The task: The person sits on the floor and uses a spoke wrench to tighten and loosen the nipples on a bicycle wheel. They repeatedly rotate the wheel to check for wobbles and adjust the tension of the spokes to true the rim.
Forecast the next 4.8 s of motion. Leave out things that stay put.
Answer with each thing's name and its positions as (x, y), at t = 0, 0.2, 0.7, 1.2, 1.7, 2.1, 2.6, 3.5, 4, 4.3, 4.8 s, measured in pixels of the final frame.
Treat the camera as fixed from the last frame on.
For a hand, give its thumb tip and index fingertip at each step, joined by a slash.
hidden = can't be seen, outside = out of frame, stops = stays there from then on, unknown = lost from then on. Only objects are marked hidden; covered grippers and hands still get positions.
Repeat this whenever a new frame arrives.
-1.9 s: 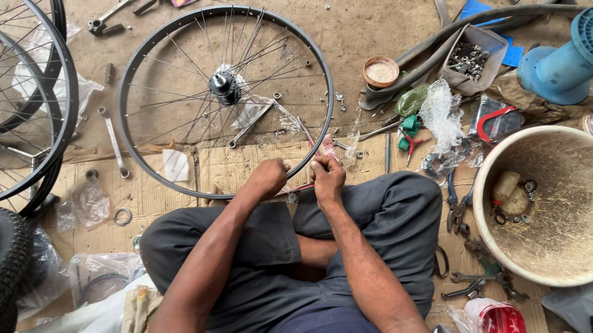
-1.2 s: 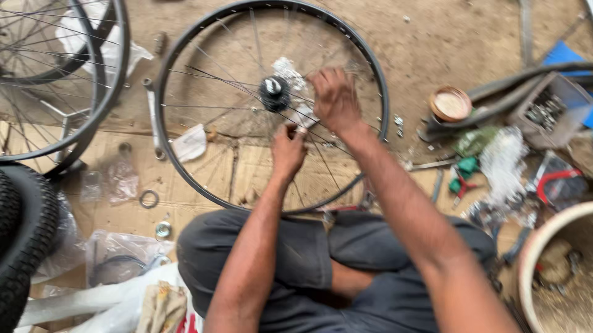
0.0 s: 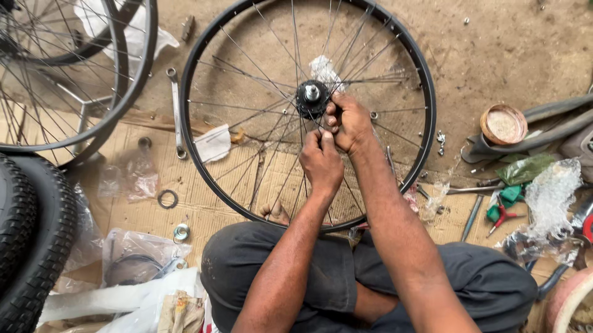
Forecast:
black spoked bicycle wheel: (309, 109) (308, 111) (301, 110) (319, 112) (319, 115) (322, 118) (324, 117) (321, 120) (329, 120) (323, 117) (323, 117)
small silver spoke nipples: (441, 141) (441, 141) (441, 141) (454, 148) (469, 157) (483, 165) (467, 200) hidden hidden hidden hidden
left hand: (327, 132)/(328, 136) (329, 134)/(330, 140) (342, 154)/(336, 153) (363, 202)/(356, 200) (366, 199)/(360, 193) (368, 195)/(363, 195) (370, 194)/(363, 193) (377, 191)/(368, 194) (379, 206)/(372, 199) stops
right hand: (336, 94)/(337, 98) (374, 95)/(372, 98) (441, 176)/(444, 166) (441, 155)/(436, 136) (440, 157)/(430, 157) (493, 160)/(493, 158) (483, 187)/(481, 188) (374, 214)/(379, 215) (374, 212)/(382, 212) (376, 211)/(382, 208) (382, 211)/(386, 209)

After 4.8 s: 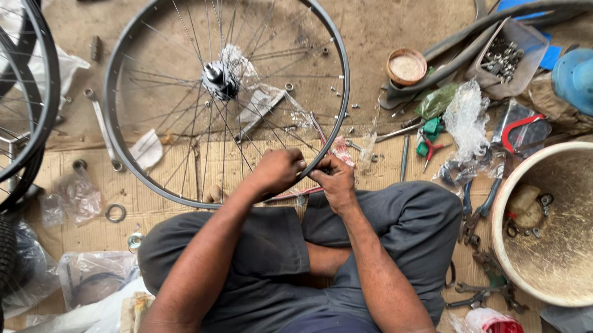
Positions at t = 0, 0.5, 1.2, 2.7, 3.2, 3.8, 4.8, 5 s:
black spoked bicycle wheel: (226, 93) (229, 92) (228, 93) (226, 95) (242, 87) (247, 93) (237, 93) (241, 93)
left hand: (307, 164)/(299, 167) (307, 164)/(302, 165) (306, 166)/(300, 168) (303, 167)/(297, 166) (293, 166)/(286, 174) (315, 162)/(312, 169) (316, 162)/(316, 169) (316, 161)/(309, 168)
right hand: (310, 171)/(313, 168) (311, 175)/(314, 171) (310, 175)/(312, 172) (345, 153)/(339, 148) (340, 147)/(339, 150) (346, 164)/(347, 158) (318, 173)/(327, 169) (315, 176)/(320, 171)

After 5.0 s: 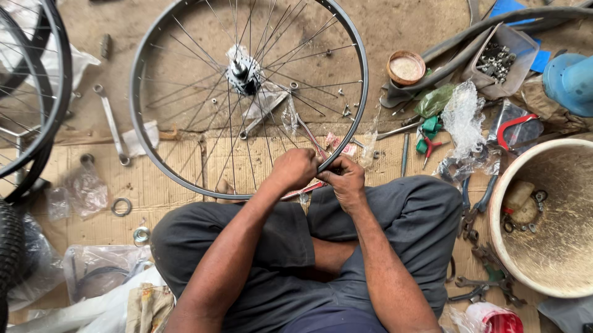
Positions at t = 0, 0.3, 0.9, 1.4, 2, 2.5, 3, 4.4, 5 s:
black spoked bicycle wheel: (248, 88) (252, 85) (250, 84) (249, 86) (250, 86) (251, 84) (246, 85) (212, 94) (216, 93)
left hand: (320, 157)/(313, 163) (319, 158)/(311, 164) (317, 159)/(309, 164) (316, 161)/(310, 165) (319, 157)/(308, 163) (317, 161)/(312, 167) (309, 163)/(301, 170) (247, 104)/(251, 113) (250, 110)/(254, 116)
right hand: (318, 171)/(324, 167) (320, 170)/(323, 168) (319, 170)/(320, 169) (320, 171)/(321, 170) (320, 171)/(320, 170) (320, 171)/(322, 171) (313, 175)/(314, 173) (276, 39)/(279, 55) (259, 84)/(258, 87)

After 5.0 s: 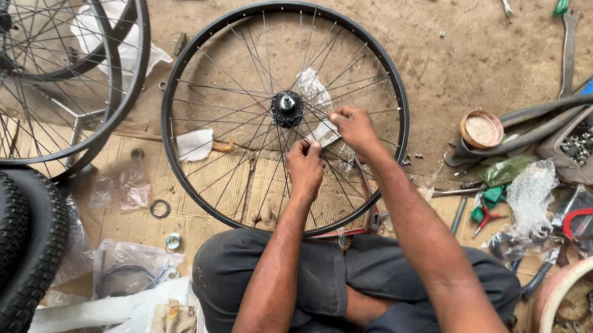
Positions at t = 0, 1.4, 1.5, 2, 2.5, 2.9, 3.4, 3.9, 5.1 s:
black spoked bicycle wheel: (285, 117) (290, 118) (296, 117) (303, 122) (298, 122) (297, 122) (302, 122) stops
left hand: (316, 142)/(318, 147) (331, 170)/(329, 165) (337, 192)/(330, 184) (356, 202)/(350, 195) (361, 194)/(354, 193) (359, 195)/(352, 195) (361, 194)/(353, 195) (361, 194)/(354, 194) (366, 195)/(355, 194)
right hand: (329, 116)/(326, 118) (382, 225)/(379, 219) (379, 224)/(376, 218) (371, 224)/(372, 219) (364, 216)/(367, 213) (357, 214)/(362, 214) (360, 213)/(366, 210) (361, 213)/(363, 212) (366, 212)/(374, 210)

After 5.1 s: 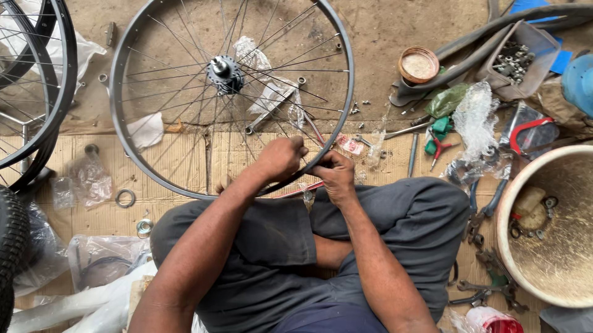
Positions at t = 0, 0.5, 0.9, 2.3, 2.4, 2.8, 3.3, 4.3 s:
left hand: (306, 151)/(298, 152) (309, 153)/(303, 155) (311, 153)/(303, 158) (309, 153)/(297, 165) (301, 158)/(288, 171) (279, 169)/(270, 166) (299, 159)/(294, 158) (302, 171)/(300, 174)
right hand: (311, 167)/(318, 164) (310, 165)/(315, 161) (313, 165)/(315, 159) (312, 166)/(313, 164) (323, 160)/(324, 156) (337, 156)/(337, 150) (310, 174)/(310, 170) (308, 180)/(313, 177)

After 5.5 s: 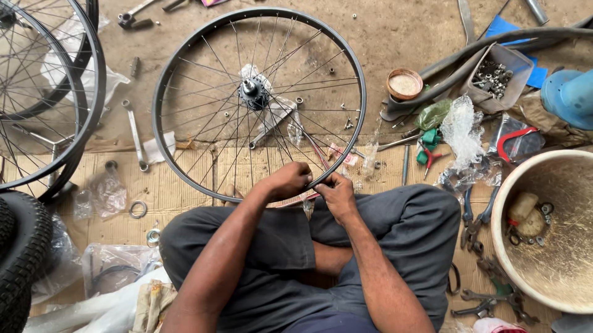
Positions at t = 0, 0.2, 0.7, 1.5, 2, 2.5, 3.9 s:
black spoked bicycle wheel: (258, 104) (259, 104) (259, 103) (254, 104) (237, 106) (234, 111) (245, 110)
left hand: (313, 177)/(309, 178) (314, 176)/(306, 180) (312, 177)/(306, 180) (303, 179)/(292, 185) (264, 143)/(253, 152) (252, 141)/(245, 140) (300, 175)/(294, 176)
right hand: (316, 186)/(318, 185) (316, 185)/(317, 184) (315, 186)/(316, 186) (324, 178)/(327, 180) (296, 138)/(300, 139) (249, 123)/(259, 126) (342, 182)/(339, 176)

